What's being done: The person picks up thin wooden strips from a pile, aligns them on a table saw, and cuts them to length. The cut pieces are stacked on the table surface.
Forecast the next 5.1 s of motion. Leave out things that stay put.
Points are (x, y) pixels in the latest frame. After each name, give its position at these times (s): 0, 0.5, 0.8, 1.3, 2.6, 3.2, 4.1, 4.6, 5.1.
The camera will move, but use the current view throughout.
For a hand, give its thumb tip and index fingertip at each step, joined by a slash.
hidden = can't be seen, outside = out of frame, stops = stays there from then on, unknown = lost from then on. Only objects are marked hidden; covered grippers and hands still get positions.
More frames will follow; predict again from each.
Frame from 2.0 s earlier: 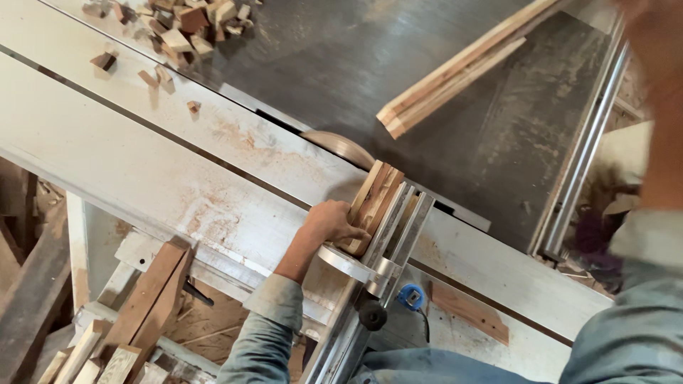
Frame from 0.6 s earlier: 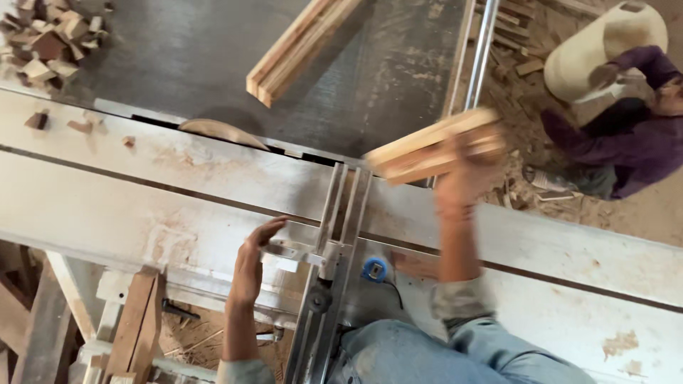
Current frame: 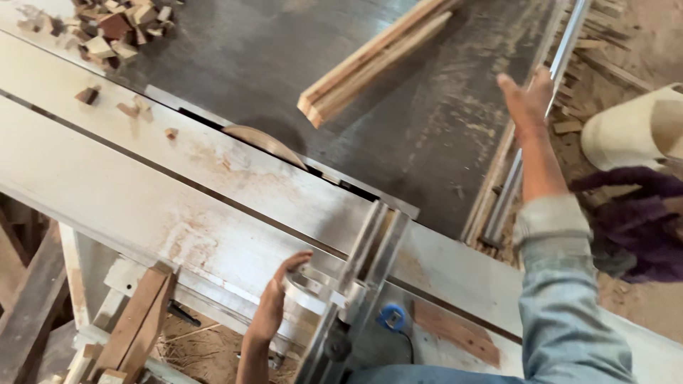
bundle of long wooden strips: (379, 59) (380, 36) (379, 50) (376, 105) (345, 158) (341, 148) (335, 143) (363, 138) (445, 109)
left hand: (276, 280)/(308, 259) (269, 250)/(298, 239) (268, 262)/(295, 247) (247, 267)/(296, 252) (339, 251)/(320, 231) (339, 252)/(319, 232) (338, 254)/(321, 234) stops
right hand: (502, 83)/(536, 71) (387, 6)/outside (389, 16)/outside (378, 76)/(427, 43) (379, 109)/(397, 100) (408, 121)/(372, 94) (393, 115)/(373, 107) (409, 120)/(387, 109) (469, 122)/(452, 116)

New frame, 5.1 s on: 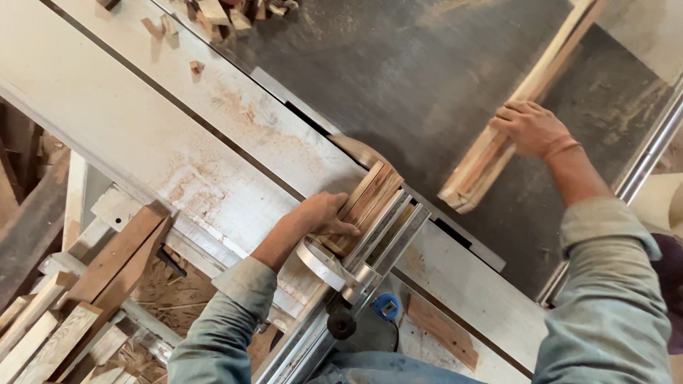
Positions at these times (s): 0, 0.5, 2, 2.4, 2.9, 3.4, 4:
bundle of long wooden strips: (518, 112) (498, 105) (498, 105) (498, 105) (394, 78) (350, 132) (381, 129)
bundle of short wood pieces: (365, 205) (365, 205) (574, 240) hidden hidden hidden hidden
left hand: (357, 236)/(340, 213) (359, 236)/(339, 213) (321, 242)/(345, 241) (313, 233)/(336, 236) (295, 221)/(313, 220) (324, 213)/(326, 202) (343, 237)/(330, 212)
right hand: (509, 133)/(493, 123) (471, 156)/(468, 136) (585, 210)/(639, 221) (477, 90)/(509, 96) (410, 85)/(432, 92) (365, 149)/(396, 155) (395, 176)/(393, 178)

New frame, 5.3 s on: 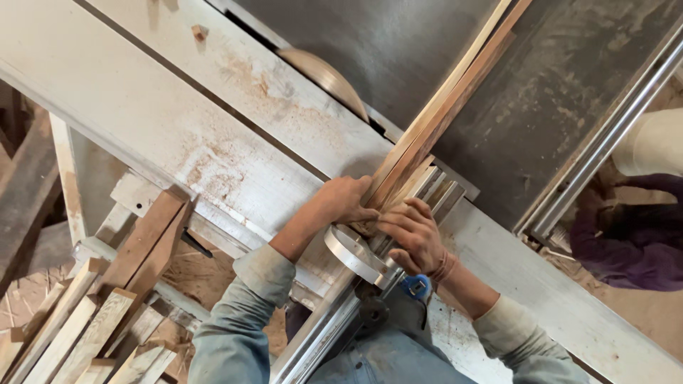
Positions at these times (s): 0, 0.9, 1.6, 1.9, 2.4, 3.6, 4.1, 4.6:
bundle of long wooden strips: (443, 109) (460, 104) (522, 109) (499, 100) stops
bundle of short wood pieces: hidden hidden (399, 195) (396, 205) (424, 229) (564, 299) outside hidden
sliding saw table with metal fence: (411, 222) (412, 227) (414, 236) (418, 252) (440, 277) (512, 347) stops
left hand: (376, 217)/(360, 189) (377, 219)/(361, 192) (377, 223)/(362, 196) (383, 235)/(364, 206) (415, 264)/(389, 232) (535, 310)/(535, 277) outside outside
right hand: (391, 250)/(381, 224) (386, 253)/(380, 235) (390, 263)/(386, 248) (397, 276)/(392, 258) (463, 223)/(485, 205) (570, 316)/(589, 316) outside outside

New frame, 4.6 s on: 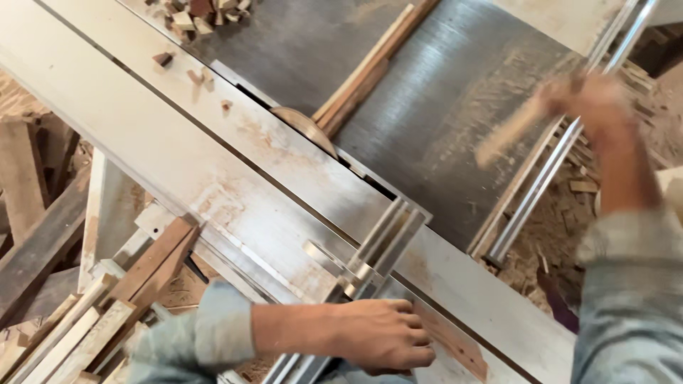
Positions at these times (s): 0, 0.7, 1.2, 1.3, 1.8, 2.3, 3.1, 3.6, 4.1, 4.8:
bundle of long wooden strips: (371, 66) (365, 69) (399, 91) (399, 99) (407, 148) (402, 166) (410, 178) (407, 184) (410, 174) hidden
sliding saw table with metal fence: (379, 251) (379, 251) (379, 251) (379, 251) (379, 251) (379, 251) (379, 251) (385, 250) (387, 258) (392, 265)
left hand: (408, 373)/(420, 354) (307, 325)/(306, 323) (293, 298)/(297, 305) (301, 287)/(304, 293) (345, 224)/(356, 231) (372, 253)/(361, 237) (373, 261)/(359, 245) (368, 258)/(353, 245) (371, 255)/(355, 242) (370, 250)/(357, 238)
right hand: (559, 93)/(563, 99) (379, 51)/(411, 53) (416, 74)/(438, 74) (417, 83)/(438, 82) (413, 142)/(435, 141) (407, 167)/(421, 181) (427, 195)/(436, 192) (362, 292)/(362, 275) stops

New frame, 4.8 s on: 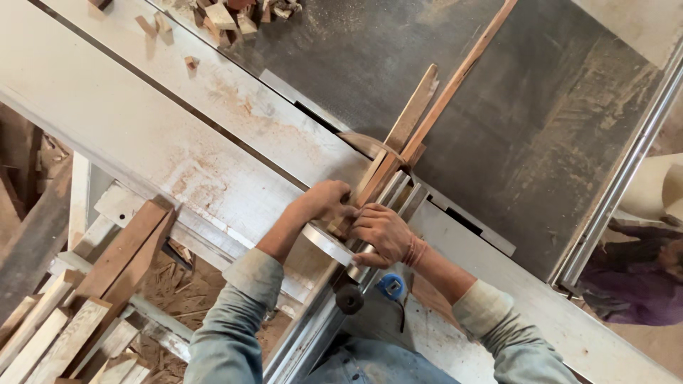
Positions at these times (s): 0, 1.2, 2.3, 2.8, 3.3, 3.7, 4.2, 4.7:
bundle of short wood pieces: (368, 190) (360, 190) (558, 192) hidden hidden hidden hidden hidden
long reddish wooden strip: (461, 75) (461, 75) (461, 75) (461, 75) (359, 3) (409, 26) (438, 39) (416, 90)
sliding saw table with metal fence: (384, 229) (370, 232) (381, 224) stops
left hand: (357, 214)/(342, 202) (355, 217)/(343, 196) (300, 198)/(334, 204) (303, 204)/(331, 209) (303, 212)/(331, 214) (302, 215)/(329, 216) (303, 213)/(327, 214) (335, 190)/(354, 198)
right hand: (352, 261)/(353, 238) (381, 187)/(388, 176) (565, 179)/(608, 172) (491, 90)/(510, 81) outside (415, 11)/(430, 3) (439, 37)/(451, 40) (429, 57)/(448, 53)

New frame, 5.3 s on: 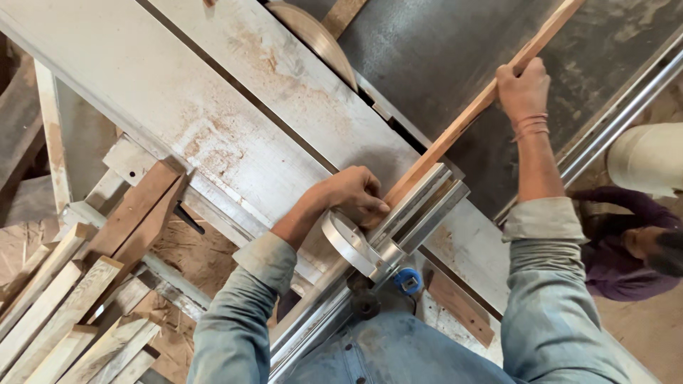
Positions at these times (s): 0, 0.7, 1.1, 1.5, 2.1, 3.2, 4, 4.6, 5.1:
long reddish wooden strip: (480, 105) (477, 102) (483, 106) (483, 107) (536, 98) (474, 65) (428, 139) (437, 127) (435, 132)
left hand: (384, 209)/(375, 204) (383, 206)/(372, 203) (383, 206)/(375, 202) (384, 205)/(375, 202) (382, 202)/(372, 198) (381, 205)/(367, 210) (377, 196)/(368, 193) (377, 210)/(366, 203) (375, 216)/(363, 205)
right hand: (502, 60)/(517, 63) (491, 92)/(489, 55) (492, 90)/(497, 57) (496, 88)/(502, 61) (508, 94)/(519, 66) (521, 13)/(554, 13) (486, 51)/(497, 39) (501, 75)/(502, 48) (487, 79)/(485, 54)

